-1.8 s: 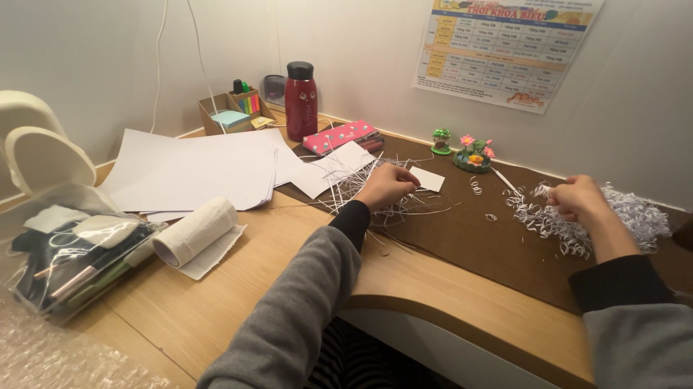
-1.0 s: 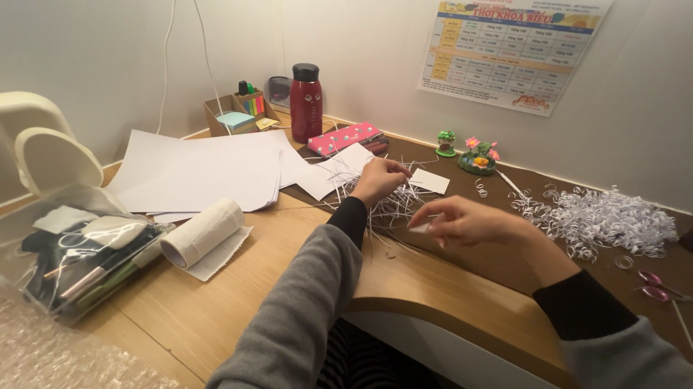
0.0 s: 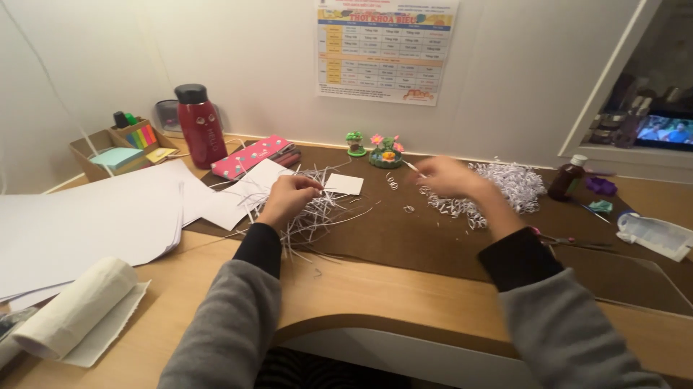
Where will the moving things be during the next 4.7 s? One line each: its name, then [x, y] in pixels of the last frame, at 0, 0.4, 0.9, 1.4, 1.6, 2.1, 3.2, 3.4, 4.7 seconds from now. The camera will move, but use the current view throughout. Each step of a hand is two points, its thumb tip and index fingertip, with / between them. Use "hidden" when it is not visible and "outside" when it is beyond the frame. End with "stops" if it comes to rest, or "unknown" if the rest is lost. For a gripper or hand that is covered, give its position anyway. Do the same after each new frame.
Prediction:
yellow curling tool with white tips: [431, 179] [428, 179] [371, 214] [377, 204] [379, 197] [382, 184] [405, 184] [385, 186] [373, 194]
thin white paper strip: hidden hidden [325, 174] [340, 175] [331, 167] [345, 162] [335, 171] [338, 173] [332, 169]
left hand: [319, 194]/[322, 188] [312, 199]/[312, 199] [323, 169]/[322, 169] [335, 180]/[336, 177] [317, 176]/[318, 173] [333, 178]/[335, 180] [325, 175]/[327, 176] [327, 176]/[329, 177] [328, 184]/[325, 189]
right hand: [418, 181]/[408, 180] [417, 177]/[416, 161] [339, 194]/[328, 177] [349, 173]/[340, 166] [355, 166]/[345, 158] [367, 150]/[358, 133] [395, 148]/[396, 136] [366, 177]/[366, 155] [353, 186]/[342, 170]

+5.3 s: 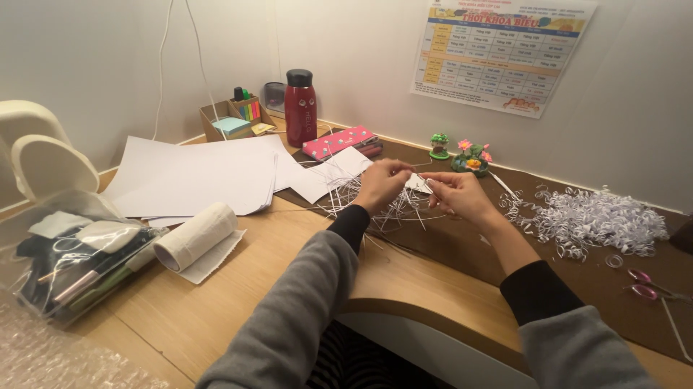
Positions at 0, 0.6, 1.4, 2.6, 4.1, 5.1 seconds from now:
yellow curling tool with white tips: [453, 210] [463, 189] hidden [464, 198] [491, 190] [464, 202]
thin white paper strip: hidden hidden hidden [414, 184] [421, 181] [431, 171]
left hand: [409, 171]/[415, 169] [417, 185]/[420, 185] [529, 187]/[541, 157] [411, 189]/[412, 191] [419, 181]/[423, 186] [421, 185]/[418, 188]
right hand: [432, 183]/[423, 175] [450, 160]/[442, 147] [444, 196]/[447, 188] [443, 182]/[435, 172] [496, 155]/[501, 139] [451, 172]/[446, 154]

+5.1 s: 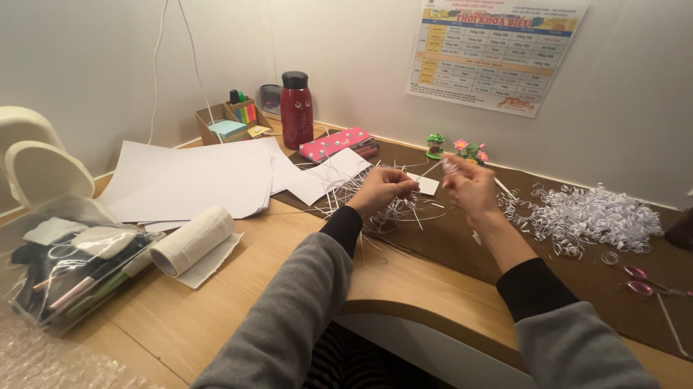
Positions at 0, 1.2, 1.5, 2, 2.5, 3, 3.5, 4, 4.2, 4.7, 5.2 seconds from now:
yellow curling tool with white tips: [462, 201] [450, 211] [450, 210] [485, 188] [445, 202] [528, 187] [519, 199] [447, 218] [439, 218] [447, 203] [461, 193]
thin white paper strip: [429, 171] [415, 181] [416, 183] [415, 191] [413, 187] [560, 151] hidden hidden hidden hidden hidden
thin white paper strip: hidden hidden hidden hidden hidden hidden hidden [405, 176] [408, 184] [414, 189] [420, 182]
left hand: [419, 185]/[417, 188] [408, 180]/[415, 177] [414, 184]/[420, 183] [411, 188]/[417, 189] [408, 187]/[413, 187] [401, 184]/[409, 181] [401, 185]/[404, 178] [402, 187]/[404, 180] [406, 187]/[408, 181] [409, 189]/[409, 185] [412, 191]/[413, 190]
right hand: [449, 172]/[444, 154] [426, 183]/[414, 172] [426, 183]/[412, 171] [485, 152]/[484, 135] [429, 190]/[416, 169] [536, 166]/[545, 151] [535, 167]/[519, 167] [424, 212]/[410, 199] [416, 212]/[407, 205] [425, 194]/[414, 187] [447, 169]/[448, 145]

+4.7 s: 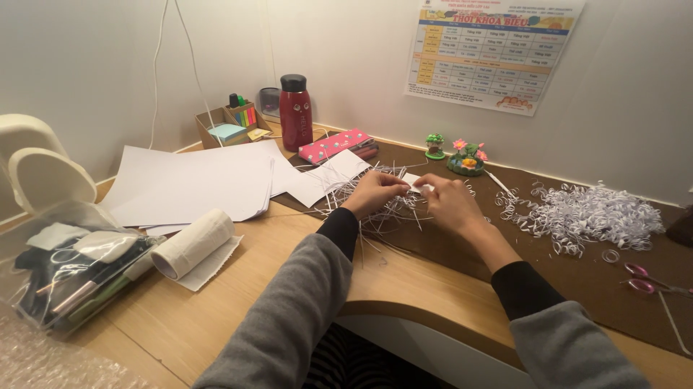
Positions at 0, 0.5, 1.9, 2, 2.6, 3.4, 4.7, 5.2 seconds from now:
yellow curling tool with white tips: [446, 203] [460, 193] [459, 212] [462, 206] [463, 213] [458, 208] [462, 203] [458, 212]
thin white paper strip: [414, 189] [420, 182] [421, 188] [423, 184] [418, 188] [416, 184] [420, 173] [418, 179]
left hand: [409, 189]/[409, 185] [411, 192]/[413, 190] [411, 203]/[412, 204] [409, 205]/[410, 205] [406, 190]/[406, 188] [410, 194]/[410, 194] [411, 189]/[414, 191] [410, 180]/[413, 177]
right hand: [424, 194]/[414, 188] [445, 169]/[447, 145] [433, 180]/[424, 167] [440, 173]/[434, 158] [437, 183]/[427, 179] [433, 180]/[424, 167] [439, 170]/[434, 161] [433, 185]/[425, 172]

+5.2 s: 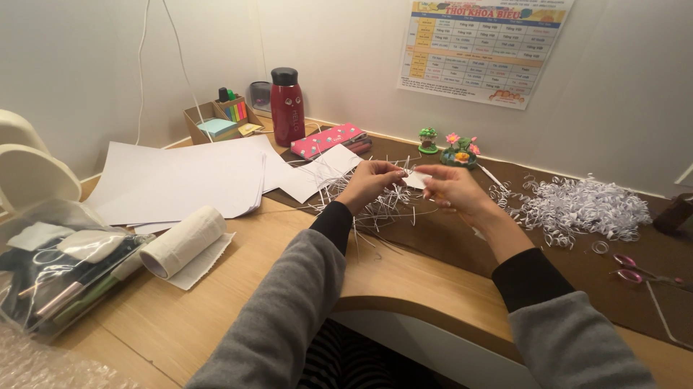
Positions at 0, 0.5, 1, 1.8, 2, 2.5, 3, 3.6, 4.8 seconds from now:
yellow curling tool with white tips: [450, 206] [448, 203] [456, 200] [443, 198] [441, 203] [441, 203] [442, 203] [450, 197] [492, 195]
right hand: [425, 179]/[418, 166] [421, 183]/[411, 170] [431, 178]/[426, 163] [420, 186]/[407, 178] [415, 182]/[403, 169] [416, 179]/[406, 167] [415, 181]/[403, 168] [423, 179]/[409, 160] [479, 193]/[472, 179]

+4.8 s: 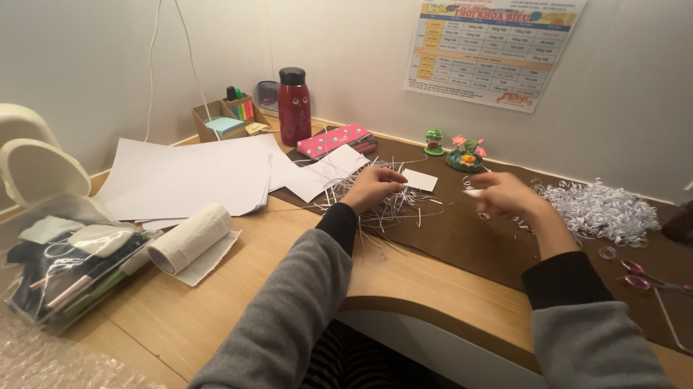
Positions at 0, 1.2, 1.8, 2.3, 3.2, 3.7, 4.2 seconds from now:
yellow curling tool with white tips: [496, 198] [458, 216] [461, 208] [455, 207] [455, 202] [441, 207] [458, 196]
thin white paper strip: hidden [420, 219] [416, 197] [418, 184] [416, 173] [407, 177] [416, 162]
left hand: [404, 188]/[406, 180] [414, 214]/[415, 209] [408, 192]/[405, 190] [412, 186]/[409, 186] [409, 181]/[413, 178] [404, 177]/[407, 179] [405, 181]/[409, 183]
right hand: [483, 195]/[476, 181] [438, 213]/[426, 212] [443, 203]/[430, 197] [433, 186]/[423, 175] [434, 181]/[423, 165] [424, 184]/[411, 169] [450, 164]/[444, 146]

